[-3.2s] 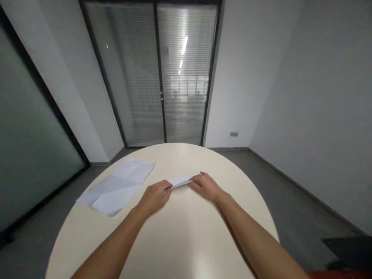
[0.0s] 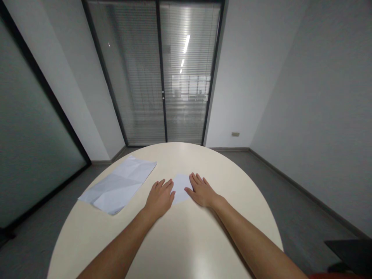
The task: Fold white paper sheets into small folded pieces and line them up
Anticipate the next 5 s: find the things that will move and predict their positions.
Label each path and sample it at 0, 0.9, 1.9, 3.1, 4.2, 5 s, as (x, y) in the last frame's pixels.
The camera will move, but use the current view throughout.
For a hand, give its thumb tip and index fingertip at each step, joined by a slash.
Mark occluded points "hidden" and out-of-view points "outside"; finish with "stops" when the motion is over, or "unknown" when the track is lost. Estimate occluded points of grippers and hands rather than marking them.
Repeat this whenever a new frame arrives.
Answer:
left hand: (174, 192)/(177, 184) (164, 190)/(162, 189) (163, 188)/(163, 189) (165, 188)/(164, 189) (179, 197)/(178, 187) (182, 199)/(181, 189)

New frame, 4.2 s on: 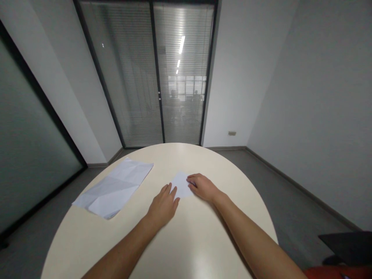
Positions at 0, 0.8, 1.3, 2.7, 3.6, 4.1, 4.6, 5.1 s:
left hand: (177, 197)/(177, 188) (180, 200)/(180, 189) (181, 200)/(180, 189) (181, 200)/(180, 190) (174, 194)/(177, 189) (172, 191)/(174, 189) (168, 188)/(172, 185) (166, 188)/(169, 180)
right hand: (190, 185)/(185, 181) (202, 181)/(200, 177) (201, 181)/(200, 182) (202, 181)/(197, 179) (194, 193)/(197, 190) (194, 188)/(193, 187) (199, 184)/(191, 177) (199, 182)/(192, 171)

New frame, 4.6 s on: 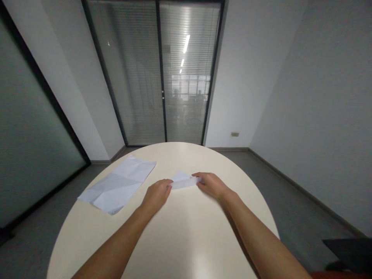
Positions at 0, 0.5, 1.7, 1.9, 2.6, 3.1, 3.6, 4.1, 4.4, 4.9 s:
folded white paper: (183, 181) (182, 180) (179, 181) (181, 181) (178, 183) (177, 186) (177, 186) (179, 186) (178, 185) (180, 181)
left hand: (170, 186)/(173, 184) (167, 186)/(170, 178) (174, 194)/(179, 189) (178, 195)/(180, 186) (181, 193)/(176, 185) (180, 194)/(179, 186) (179, 199)/(178, 186) (181, 200)/(179, 191) (179, 197)/(178, 190) (176, 192)/(178, 191)
right hand: (200, 183)/(192, 176) (199, 182)/(193, 171) (181, 192)/(181, 180) (185, 189)/(187, 177) (186, 194)/(183, 183) (189, 191)/(184, 189) (187, 192)/(182, 192) (188, 191)/(184, 189) (186, 189)/(183, 189) (184, 189)/(183, 190)

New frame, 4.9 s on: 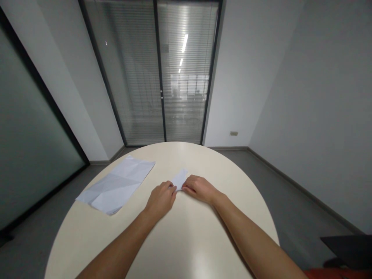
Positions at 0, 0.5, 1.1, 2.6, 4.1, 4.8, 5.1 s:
left hand: (176, 191)/(177, 191) (173, 189)/(177, 189) (172, 190)/(175, 189) (166, 183)/(167, 175) (161, 185)/(164, 178) (161, 185)/(166, 181) (163, 187)/(167, 184)
right hand: (183, 189)/(182, 190) (188, 189)/(182, 183) (187, 186)/(185, 186) (193, 178)/(186, 176) (195, 178)/(193, 179) (194, 180)/(193, 182) (187, 183)/(190, 182)

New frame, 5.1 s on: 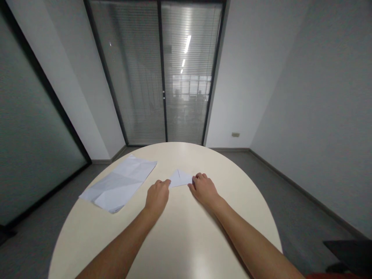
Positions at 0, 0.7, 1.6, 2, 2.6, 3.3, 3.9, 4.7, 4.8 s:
left hand: (165, 187)/(169, 183) (176, 191)/(175, 186) (173, 189)/(176, 187) (171, 187)/(174, 187) (170, 186)/(172, 186) (170, 185)/(171, 186) (170, 185)/(172, 185) (171, 183)/(171, 175) (172, 184)/(171, 174)
right hand: (189, 183)/(192, 182) (180, 191)/(185, 177) (185, 189)/(183, 179) (187, 187)/(184, 182) (189, 185)/(186, 179) (195, 181)/(193, 177) (199, 180)/(194, 176) (194, 177)/(184, 172) (192, 178)/(182, 173)

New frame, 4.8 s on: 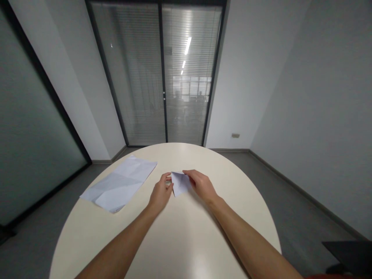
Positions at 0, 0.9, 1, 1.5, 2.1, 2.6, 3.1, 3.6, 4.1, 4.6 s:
folded white paper: (181, 183) (181, 187) (183, 189) (183, 192) (181, 190) (184, 189) stops
left hand: (172, 184)/(171, 174) (177, 190)/(181, 186) (178, 192)/(182, 189) (180, 196)/(183, 189) (180, 193)/(181, 188) (180, 192)/(182, 189) (181, 194)/(184, 190) stops
right hand: (191, 178)/(182, 173) (184, 193)/(180, 184) (184, 196)/(179, 180) (182, 194)/(181, 180) (183, 191)/(180, 180) (184, 194)/(183, 178) (184, 194)/(182, 178) (185, 195)/(183, 179) (193, 190)/(187, 182) (186, 194)/(184, 178)

